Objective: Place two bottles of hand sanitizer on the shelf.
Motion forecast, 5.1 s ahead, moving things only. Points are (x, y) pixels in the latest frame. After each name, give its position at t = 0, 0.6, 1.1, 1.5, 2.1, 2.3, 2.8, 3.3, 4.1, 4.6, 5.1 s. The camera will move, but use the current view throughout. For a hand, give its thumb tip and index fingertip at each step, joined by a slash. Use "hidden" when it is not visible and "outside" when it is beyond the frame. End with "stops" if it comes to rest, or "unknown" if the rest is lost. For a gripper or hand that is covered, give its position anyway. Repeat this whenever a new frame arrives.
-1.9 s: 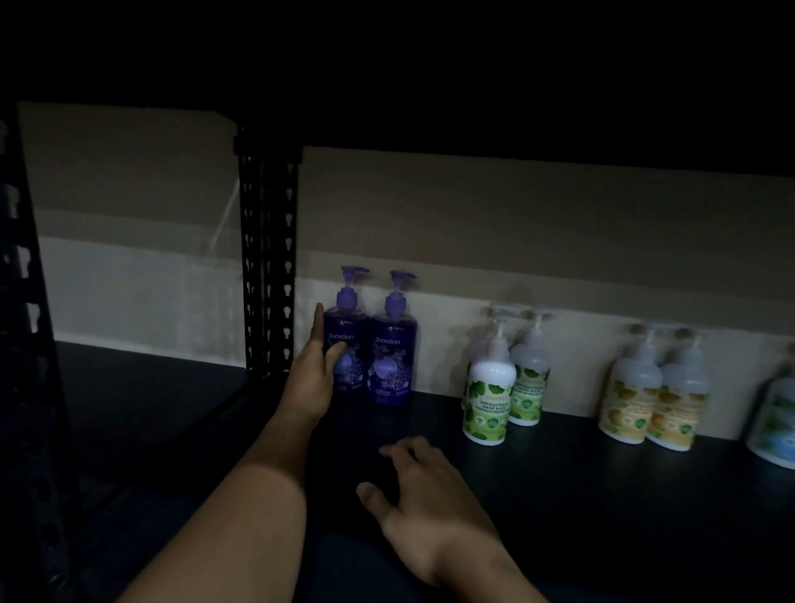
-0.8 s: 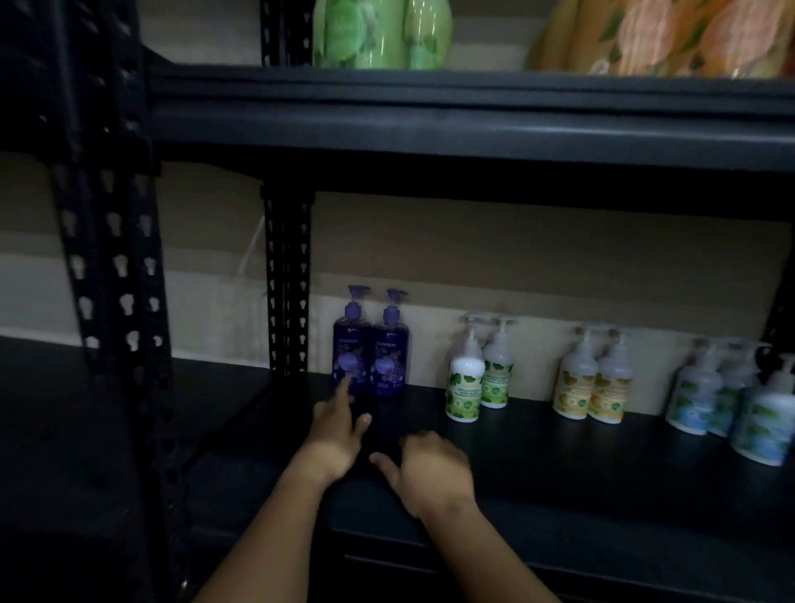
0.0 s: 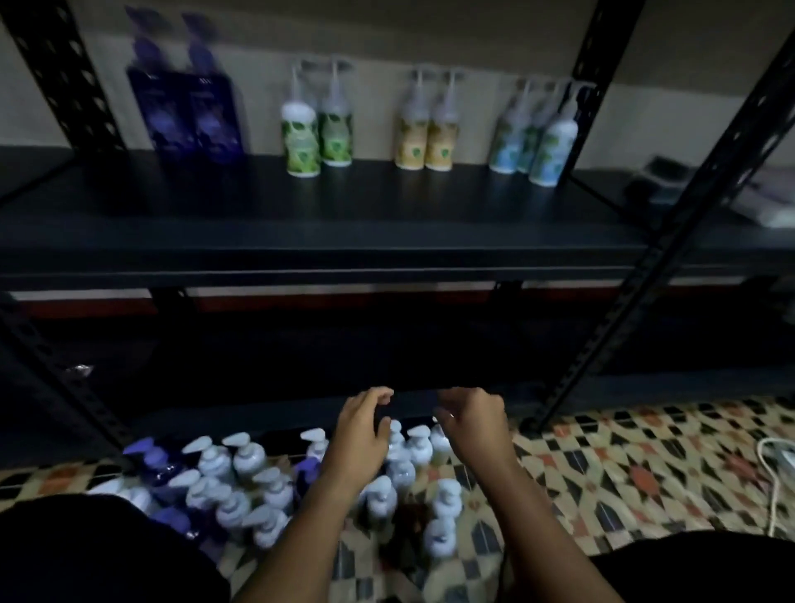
white pump bottle with yellow label: (420, 449) (420, 449) (428, 447) (429, 443) (418, 391) (416, 365) (387, 317) (383, 289) (385, 290) (377, 276) (370, 267)
white pump bottle with green label: (440, 441) (440, 441) (445, 434) (453, 431) (463, 397) (469, 365) (477, 324) (465, 304) (456, 297) (455, 296) (449, 285)
left hand: (386, 416)/(392, 393) (425, 435)/(429, 416) (415, 438)/(416, 437) (431, 439)/(423, 429) (426, 348)/(425, 350) (428, 307)/(432, 319) (432, 314)/(390, 256) (418, 281)/(390, 219) (436, 297)/(387, 236) (406, 284)/(381, 230) (398, 267)/(366, 195)
right hand: (440, 410)/(438, 401) (455, 450)/(461, 441) (441, 438)/(446, 435) (455, 435)/(457, 431) (468, 367)/(470, 353) (475, 325)/(471, 313) (463, 260)/(462, 280) (431, 297)/(462, 267) (420, 307)/(459, 261) (417, 316)/(449, 244) (426, 298)/(436, 255)

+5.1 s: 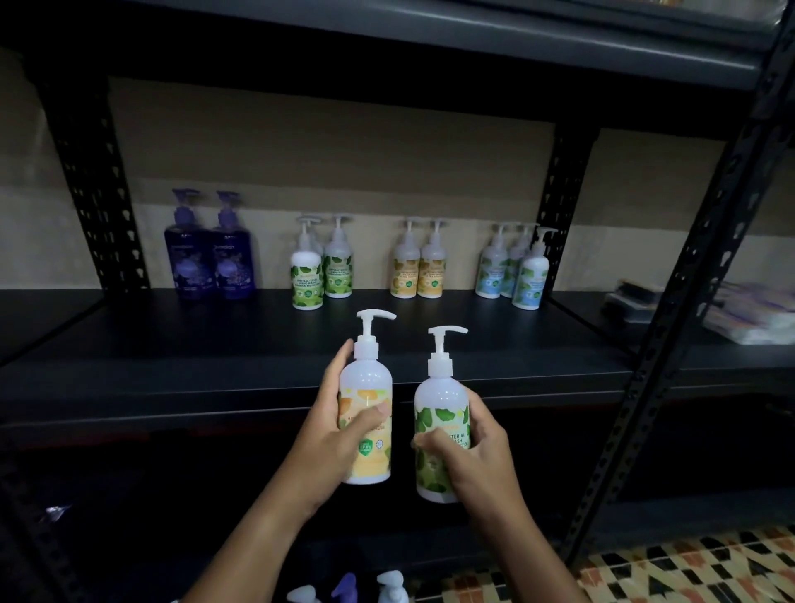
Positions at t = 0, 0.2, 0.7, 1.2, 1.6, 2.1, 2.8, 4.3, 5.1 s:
white pump bottle with yellow label: (365, 410) (364, 404) (324, 341) (278, 308) (258, 302) (258, 296) (255, 298) (284, 302) (405, 314)
white pump bottle with green label: (441, 428) (433, 427) (391, 368) (353, 326) (341, 299) (341, 282) (339, 275) stops
left hand: (391, 410)/(362, 342) (402, 440)/(362, 342) (350, 371)/(311, 303) (309, 328)/(255, 272) (286, 315)/(229, 272) (282, 303)/(229, 268) (279, 303)/(230, 271) (303, 318)/(265, 273) (421, 334)/(400, 287)
right hand: (420, 443)/(427, 395) (407, 452)/(420, 386) (361, 392)/(392, 338) (326, 349)/(355, 302) (315, 330)/(349, 288) (315, 316)/(348, 284) (318, 313)/(347, 284) (343, 329)/(365, 295) (428, 344)/(444, 327)

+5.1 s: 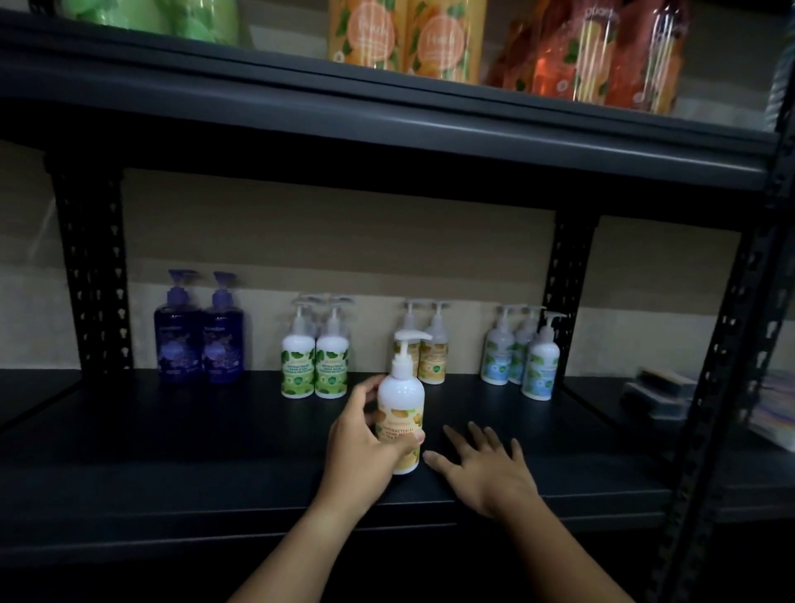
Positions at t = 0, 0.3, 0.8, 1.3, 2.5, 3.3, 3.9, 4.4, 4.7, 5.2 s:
white pump bottle with yellow label: (401, 414) (417, 405) (413, 372) (410, 360) stops
left hand: (419, 440)/(396, 385) (436, 430)/(410, 380) (432, 401)/(407, 367) (428, 394)/(405, 375) (429, 406)/(402, 385) outside/(441, 565) outside outside outside outside
right hand: (428, 449)/(447, 423) (439, 442)/(442, 419) (438, 433)/(439, 408) (435, 429)/(439, 404) (434, 425)/(450, 409) outside/(490, 585) outside outside outside outside

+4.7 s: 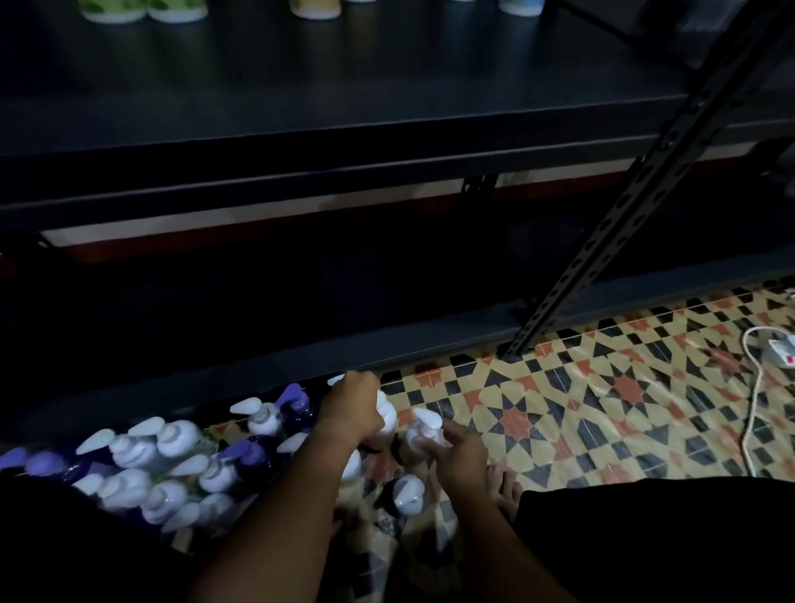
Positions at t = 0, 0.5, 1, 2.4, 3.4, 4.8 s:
white pump bottle with yellow label: (383, 419) (356, 417) (332, 497) (336, 492) (342, 475) outside
white pump bottle with yellow label: (422, 436) (424, 422) (428, 491) (450, 480) (457, 471) outside
left hand: (375, 417)/(372, 401) (358, 396)/(345, 376) (357, 420)/(355, 422) (391, 439)/(340, 405) (378, 428)/(360, 371) outside
right hand: (414, 445)/(420, 425) (429, 393)/(429, 375) (423, 412)/(415, 398) (400, 463)/(466, 412) (413, 467)/(450, 386) outside

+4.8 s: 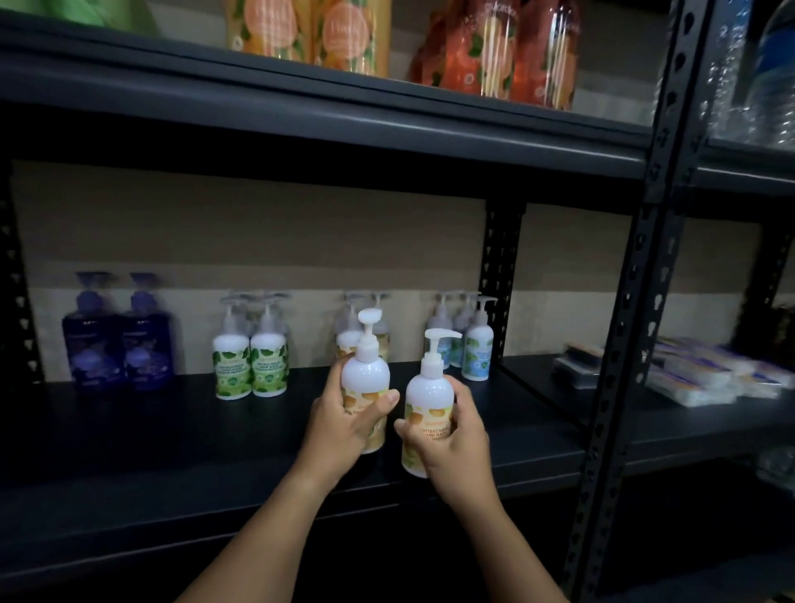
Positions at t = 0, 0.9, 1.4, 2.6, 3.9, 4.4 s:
white pump bottle with yellow label: (365, 395) (354, 395) (357, 399) (358, 397) (358, 379) (355, 368)
white pump bottle with yellow label: (427, 415) (401, 378) (387, 353) stops
left hand: (398, 397)/(374, 364) (373, 409)/(357, 364) (373, 410)/(361, 365) (372, 412)/(360, 366) (387, 400)/(366, 378) (372, 394)/(356, 374)
right hand: (397, 426)/(428, 381) (384, 409)/(405, 381) (368, 383)/(387, 366) (373, 379)/(388, 375) (393, 423)/(388, 403) (393, 421)/(387, 402)

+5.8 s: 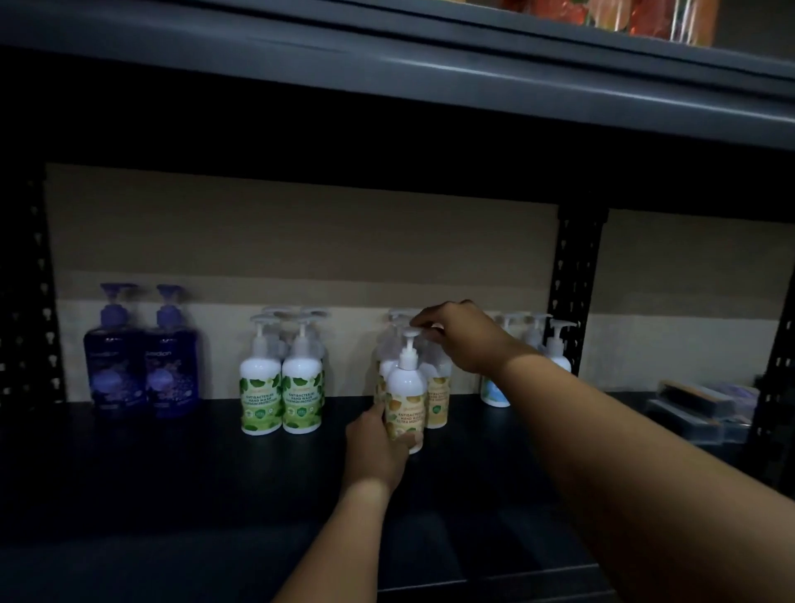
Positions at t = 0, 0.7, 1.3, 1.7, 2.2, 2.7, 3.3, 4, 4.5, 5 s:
left hand: (420, 438)/(404, 409) (423, 448)/(403, 418) (437, 602)/(426, 536) outside outside outside outside outside outside outside
right hand: (428, 330)/(414, 320) (450, 444)/(447, 420) outside outside outside outside outside outside outside outside

